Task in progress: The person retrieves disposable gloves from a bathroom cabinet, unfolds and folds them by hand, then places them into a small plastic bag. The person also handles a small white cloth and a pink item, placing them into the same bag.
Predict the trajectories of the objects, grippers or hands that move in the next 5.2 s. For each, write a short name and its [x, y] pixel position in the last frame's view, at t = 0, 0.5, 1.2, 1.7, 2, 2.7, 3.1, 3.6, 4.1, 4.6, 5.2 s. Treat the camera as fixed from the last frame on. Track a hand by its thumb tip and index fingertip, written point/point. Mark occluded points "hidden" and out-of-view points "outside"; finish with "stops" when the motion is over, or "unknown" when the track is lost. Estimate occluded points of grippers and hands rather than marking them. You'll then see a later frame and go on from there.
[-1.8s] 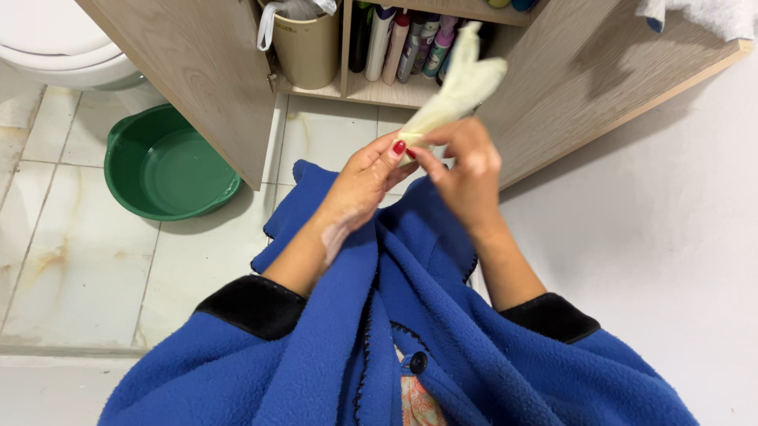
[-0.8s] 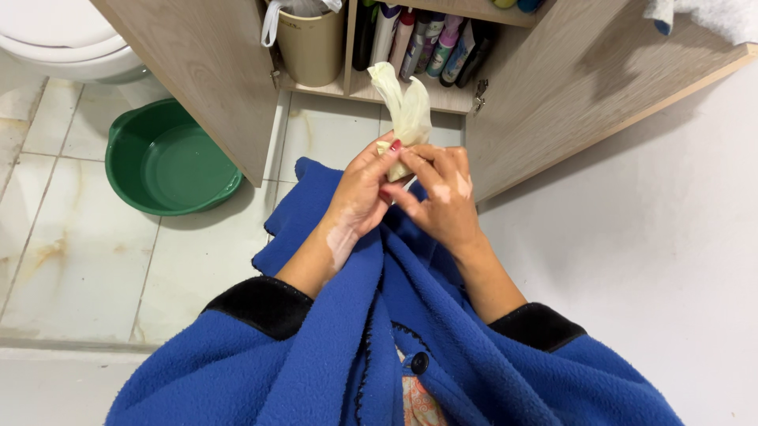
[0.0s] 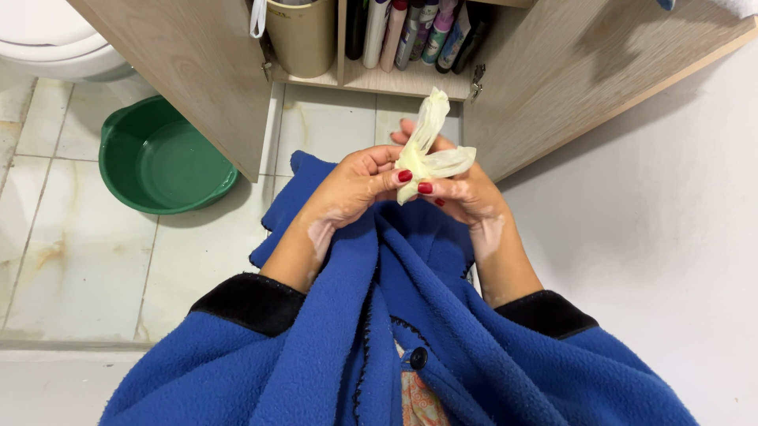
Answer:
pale yellow disposable gloves: [424, 151] [428, 157] [423, 173] [406, 182] [413, 195] [407, 197] [418, 151] [383, 171] [347, 117] outside outside
left hand: [405, 171]/[416, 157] [404, 167]/[404, 151] [406, 204]/[402, 192] [393, 200]/[392, 191] [398, 203]/[396, 193] [395, 191]/[398, 179] [390, 158]/[398, 131] [385, 176]/[392, 154] [345, 117]/[354, 103] [343, 53]/[342, 38] [368, 57]/[365, 41]
right hand: [429, 184]/[414, 131] [428, 166]/[440, 152] [432, 160]/[424, 147] [428, 170]/[418, 158] [435, 178]/[429, 164] [418, 216]/[411, 191] [421, 180]/[420, 152] [396, 183]/[384, 170] [369, 133]/[360, 95] outside outside

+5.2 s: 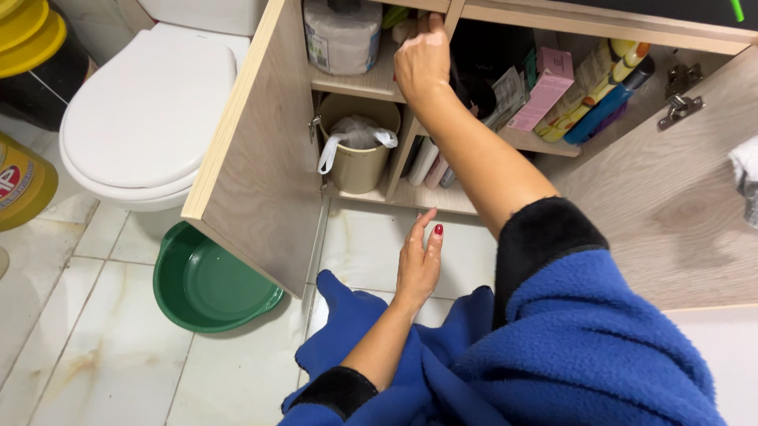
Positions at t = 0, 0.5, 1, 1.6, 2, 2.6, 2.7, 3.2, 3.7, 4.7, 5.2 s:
small white plastic bag: hidden hidden hidden hidden hidden [545, 320] [551, 306] [518, 310] [524, 311] [484, 215] [469, 219]
left hand: [438, 230]/[433, 209] [426, 226]/[418, 208] [496, 322]/[503, 293] [524, 345]/[546, 322] [534, 340]/[551, 318] [527, 311]/[521, 275] [523, 309]/[505, 262] [518, 318]/[502, 281] [508, 302]/[495, 285] [468, 227]/[454, 207] [454, 241]/[460, 221]
right hand: [406, 57]/[414, 52] [418, 138]/[414, 114] [517, 389]/[520, 372] [459, 405]/[481, 378] [460, 392]/[457, 384] [560, 349]/[558, 342] [569, 342]/[566, 335] [566, 375]/[570, 335] [540, 345]/[536, 322] [491, 256]/[511, 229] [478, 225]/[476, 213]

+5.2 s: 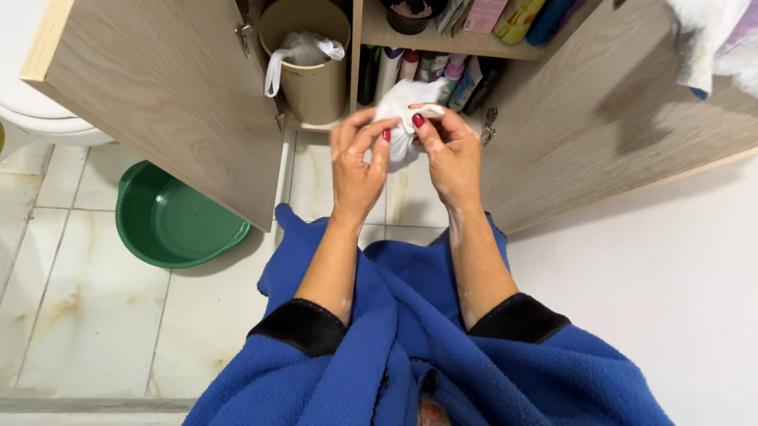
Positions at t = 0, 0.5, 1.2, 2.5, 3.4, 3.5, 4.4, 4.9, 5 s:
small white plastic bag: [405, 116] [420, 150] [424, 157] [414, 155] [413, 155] [416, 156] [407, 149] [409, 160] [405, 147]
left hand: [393, 142]/[394, 117] [408, 140]/[406, 124] [420, 138]/[419, 126] [407, 139]/[406, 135] [396, 130]/[398, 128] [406, 137]/[406, 128] [388, 129]/[385, 121] [376, 133]/[378, 116] [359, 127]/[363, 114]
right hand: [416, 121]/[414, 109] [423, 144]/[426, 125] [431, 140]/[442, 130] [424, 144]/[425, 132] [443, 130]/[438, 123] [452, 122]/[447, 119] [420, 142]/[423, 127] [431, 135]/[431, 125] [445, 129]/[444, 122]

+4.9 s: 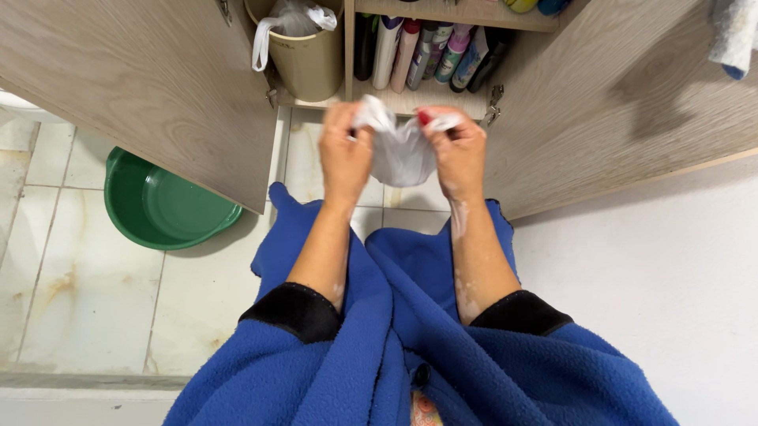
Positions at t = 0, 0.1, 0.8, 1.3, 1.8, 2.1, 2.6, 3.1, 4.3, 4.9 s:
small white plastic bag: [402, 149] [396, 136] [393, 235] [392, 250] [406, 237] [410, 235] [402, 210] [436, 216] [422, 260] [427, 246]
clear plastic bag with blue label: hidden hidden hidden hidden hidden hidden [406, 245] [391, 228] [434, 227] [446, 214]
pink and yellow wrapper: hidden hidden hidden [398, 255] [407, 252] [411, 251] [440, 261] [429, 260] [414, 257] [408, 204]
left hand: [366, 120]/[368, 102] [348, 113]/[352, 100] [318, 252]/[322, 241] [356, 260]/[352, 253] [358, 252]/[360, 237] [354, 257]/[369, 258] [391, 261]/[367, 216] [407, 255]/[409, 238] [392, 231]/[391, 223] [384, 206]/[388, 200]
right hand: [425, 123]/[425, 112] [440, 117]/[439, 109] [475, 270]/[456, 251] [450, 301]/[445, 261] [400, 238]/[396, 226] [432, 243]/[422, 231] [445, 244]/[431, 226] [458, 246]/[447, 234] [482, 244]/[493, 240] [524, 266]/[496, 243]

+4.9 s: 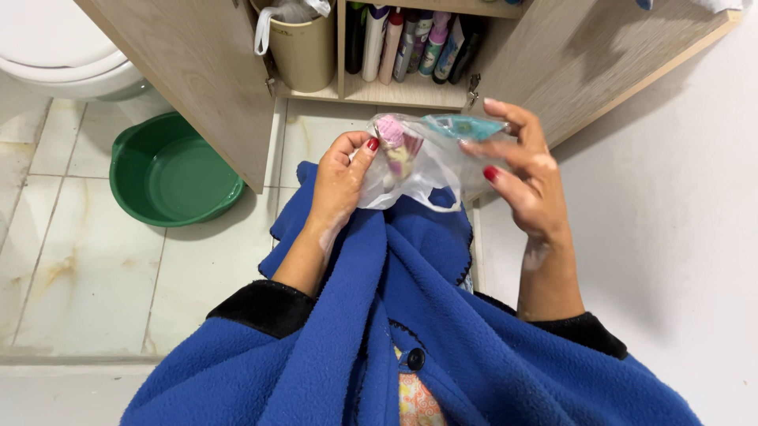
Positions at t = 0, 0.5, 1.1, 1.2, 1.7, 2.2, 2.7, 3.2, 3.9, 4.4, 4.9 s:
small white plastic bag: [415, 183] [420, 186] [419, 192] [413, 195] [387, 180] [371, 159] [366, 159] [355, 156] [409, 211] [360, 155] [416, 209]
clear plastic bag with blue label: [429, 140] [427, 148] [434, 169] [432, 169] [390, 152] [417, 251] [400, 258] [422, 244] [365, 247] [420, 247] [391, 243]
pink and yellow wrapper: [396, 144] [399, 145] [403, 162] [402, 162] [447, 156] [413, 146] [414, 166] [409, 149] [422, 148] [415, 154] [424, 146]
left hand: [374, 146]/[377, 143] [377, 144]/[373, 132] [387, 150]/[385, 147] [383, 150]/[381, 146] [341, 150]/[340, 146] [411, 173]/[406, 152] [390, 157]/[408, 158] [402, 161]/[403, 146] [381, 155]/[398, 159] [397, 164]/[402, 154] [383, 156]/[400, 158]
right hand: [496, 166]/[472, 149] [441, 171]/[428, 149] [417, 175]/[414, 159] [413, 180]/[412, 163] [438, 163]/[441, 146] [411, 164]/[419, 135] [428, 153]/[425, 142] [415, 164]/[417, 153] [425, 158]/[456, 109] [407, 170]/[431, 132] [422, 158]/[451, 121]

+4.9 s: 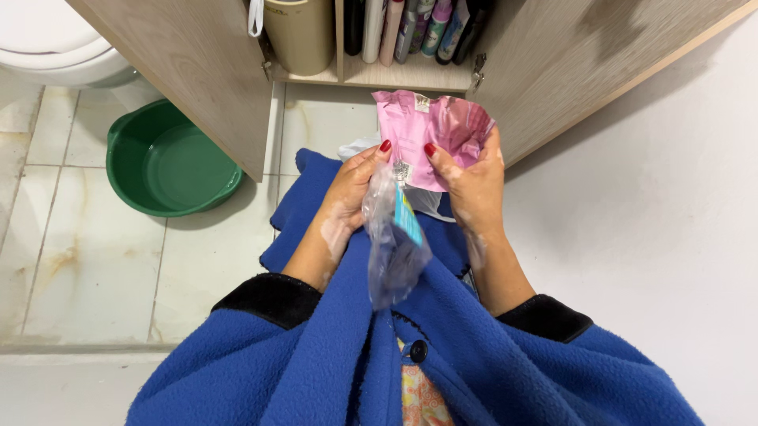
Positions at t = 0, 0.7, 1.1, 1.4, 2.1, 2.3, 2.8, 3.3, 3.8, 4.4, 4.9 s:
small white plastic bag: [420, 201] [393, 197] [411, 201] [418, 193] [403, 183] [414, 186] [357, 155] [352, 153] [399, 180] [378, 183] [376, 170]
clear plastic bag with blue label: [394, 237] [347, 201] [374, 222] [366, 222] [386, 229] [406, 240] [418, 257] [419, 242] [396, 240] [402, 237] [393, 242]
pink and yellow wrapper: [429, 136] [419, 130] [411, 125] [402, 123] [399, 119] [406, 111] [394, 111] [404, 118] [419, 118] [379, 137] [402, 128]
small clear glass ampoule: hidden hidden hidden [419, 144] [440, 125] [421, 128] [394, 147] hidden hidden hidden hidden
left hand: [386, 146]/[404, 148] [373, 155]/[385, 160] [369, 158]/[383, 161] [366, 156]/[379, 154] [366, 147]/[384, 153] [375, 150]/[392, 147] [382, 156]/[400, 153] [386, 153]/[396, 157] [383, 144]/[397, 150] [381, 145]/[396, 131] [391, 144]/[393, 135]
right hand: [427, 149]/[458, 109] [403, 192]/[395, 172] [419, 183]/[419, 170] [440, 162]/[443, 143] [459, 147]/[443, 142] [433, 154]/[440, 143] [404, 162]/[406, 144] [401, 171]/[396, 151] [416, 163]/[433, 136] [394, 158]/[391, 125] [403, 158]/[401, 149]

